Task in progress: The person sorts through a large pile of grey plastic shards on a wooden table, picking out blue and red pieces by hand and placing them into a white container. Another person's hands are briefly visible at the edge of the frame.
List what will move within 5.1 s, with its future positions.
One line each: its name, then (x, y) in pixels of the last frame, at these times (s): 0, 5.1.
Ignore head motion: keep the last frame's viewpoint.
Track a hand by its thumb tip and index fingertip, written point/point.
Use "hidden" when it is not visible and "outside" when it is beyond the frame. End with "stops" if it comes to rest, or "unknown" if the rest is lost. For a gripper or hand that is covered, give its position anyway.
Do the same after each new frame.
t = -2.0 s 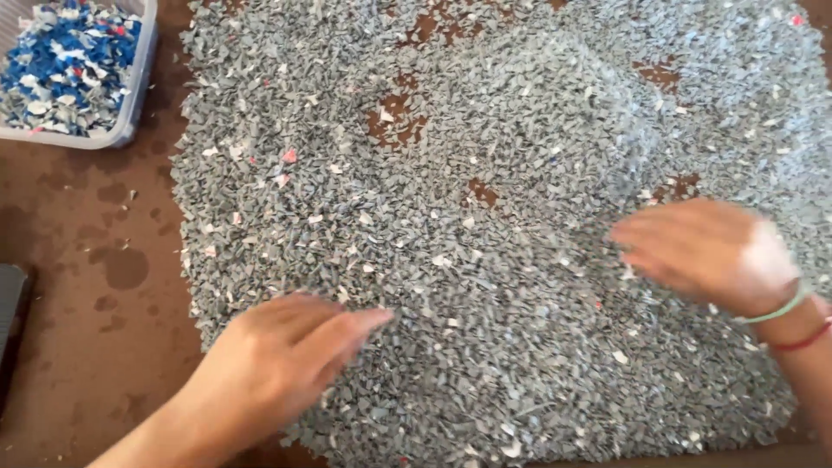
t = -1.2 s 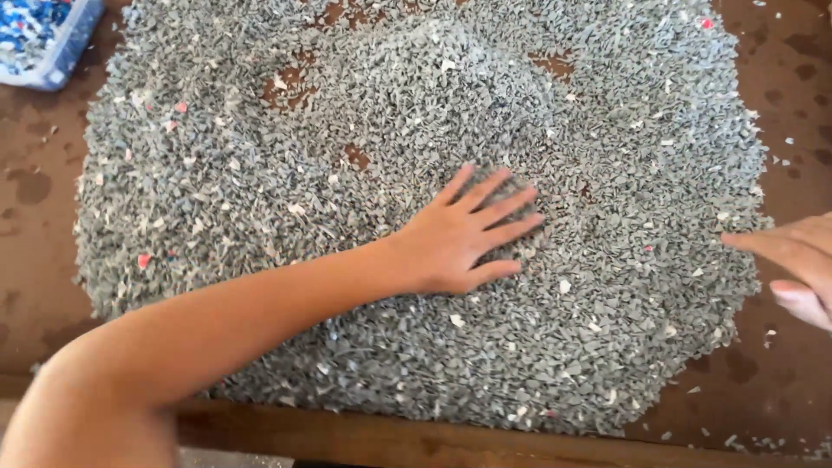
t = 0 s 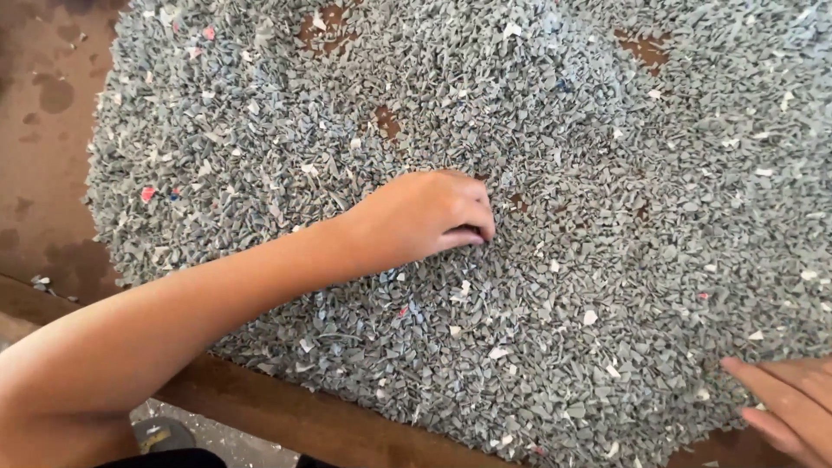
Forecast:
left hand: (481, 240)/(485, 240) outside

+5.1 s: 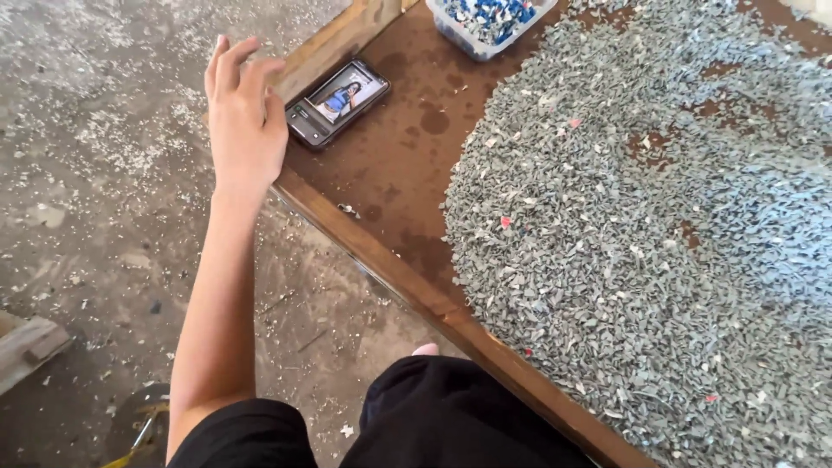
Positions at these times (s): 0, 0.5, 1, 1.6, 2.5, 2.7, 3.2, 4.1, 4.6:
pile of grey plastic shards: (715, 247) (715, 247) (715, 247) (715, 247) (706, 294) (726, 294) (761, 301) (783, 306) (724, 295)
left hand: (259, 94)/(280, 69) (301, 110)/(310, 108) (489, 167)/(520, 170) (820, 258)/(831, 266) outside outside outside (741, 431)/(809, 429) (676, 257)/(672, 277)

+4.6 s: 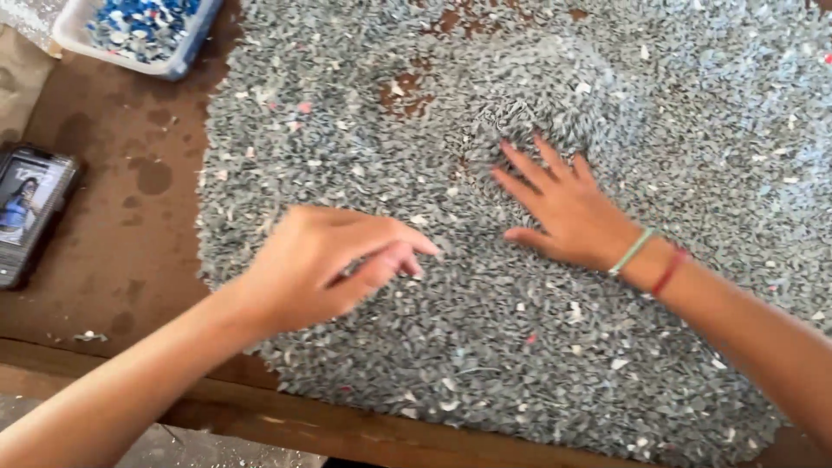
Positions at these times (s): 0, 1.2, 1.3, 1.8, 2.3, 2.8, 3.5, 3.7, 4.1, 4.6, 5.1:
pile of grey plastic shards: (526, 214) (493, 202) (493, 202) (493, 202) (493, 202) (493, 202) (461, 183) (467, 182) (446, 180) (474, 189) (464, 179)
left hand: (402, 244)/(429, 252) (389, 269)/(416, 310) (391, 270)/(415, 309) (402, 263)/(425, 288) (384, 239)/(437, 247) (375, 240)/(434, 245) (354, 219)/(417, 224) (355, 223)/(415, 230) (356, 222)/(421, 228) (364, 232)/(424, 236) (364, 233)/(424, 239)
right hand: (506, 240)/(490, 168) (454, 173)/(452, 152) (458, 168)/(454, 153) (456, 168)/(458, 162) (474, 182)/(479, 192) (436, 259)/(427, 242) (360, 153)/(352, 109) (411, 217)/(391, 147) (535, 391)/(495, 301) (400, 84)/(449, 33) (384, 192)/(389, 125)

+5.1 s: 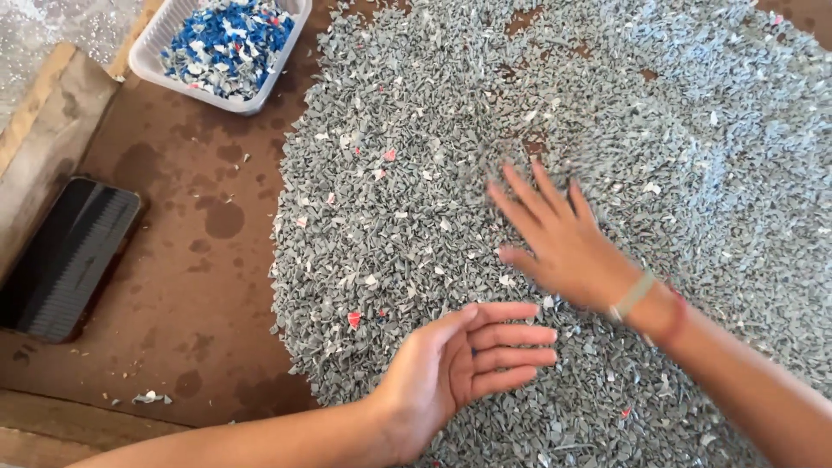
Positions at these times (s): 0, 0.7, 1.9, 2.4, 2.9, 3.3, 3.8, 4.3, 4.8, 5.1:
handful of small blue plastic shards: (473, 351) (475, 349) (459, 326) (481, 326) (473, 321) (475, 318) (469, 321) (473, 338) stops
left hand: (478, 304)/(538, 312) (481, 303)/(538, 310) (465, 284)/(514, 274) (484, 300)/(523, 300) (471, 294)/(517, 279) (471, 301)/(505, 281) (466, 294)/(512, 287) (467, 305)/(511, 309) stops
right hand: (495, 259)/(486, 182) (572, 151)/(563, 136) (557, 263)/(548, 256) (512, 307)/(501, 298) (529, 266)/(511, 243) (479, 335)/(490, 311) (551, 241)/(534, 237) (527, 84)/(586, 52) (479, 172)/(491, 112) (556, 385)/(546, 289)

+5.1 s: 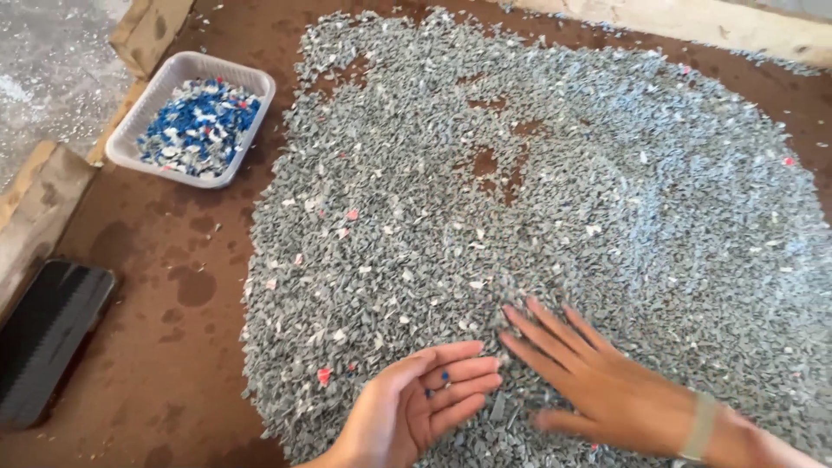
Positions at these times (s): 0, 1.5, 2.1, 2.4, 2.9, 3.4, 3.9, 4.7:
pile of grey plastic shards: (533, 273) (533, 279) (533, 279) (533, 279) (533, 279) (533, 279) (542, 265) (557, 258)
handful of small blue plastic shards: (439, 383) (430, 362) (453, 406) (451, 397) (449, 394) (442, 382) (417, 358) (408, 363)
left hand: (429, 348)/(476, 348) (424, 337)/(466, 328) (453, 377)/(495, 378) (450, 376)/(491, 370) (449, 366)/(493, 364) (440, 351)/(483, 351) (405, 320)/(442, 325) (397, 327)/(433, 332)
right hand: (525, 425)/(498, 332) (565, 238)/(554, 233) (474, 386)/(460, 385) (473, 390)/(464, 385) (489, 387)/(462, 371) (701, 277)/(693, 269) (644, 218)/(627, 171) (630, 167)/(626, 155)

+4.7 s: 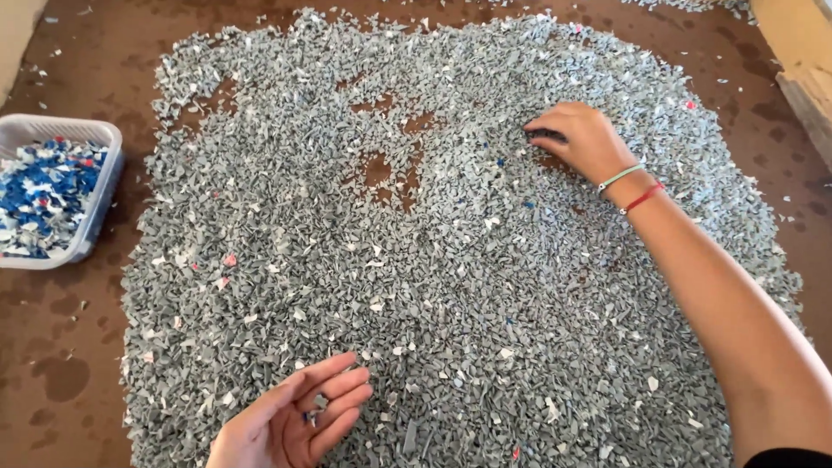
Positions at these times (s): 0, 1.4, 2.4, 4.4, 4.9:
handful of small blue plastic shards: (317, 407) hidden (347, 426) hidden hidden
left hand: (296, 372)/(347, 363) (347, 412)/(368, 408) (333, 398)/(375, 395) unknown
right hand: (531, 144)/(525, 131) outside (505, 97)/(503, 94) unknown

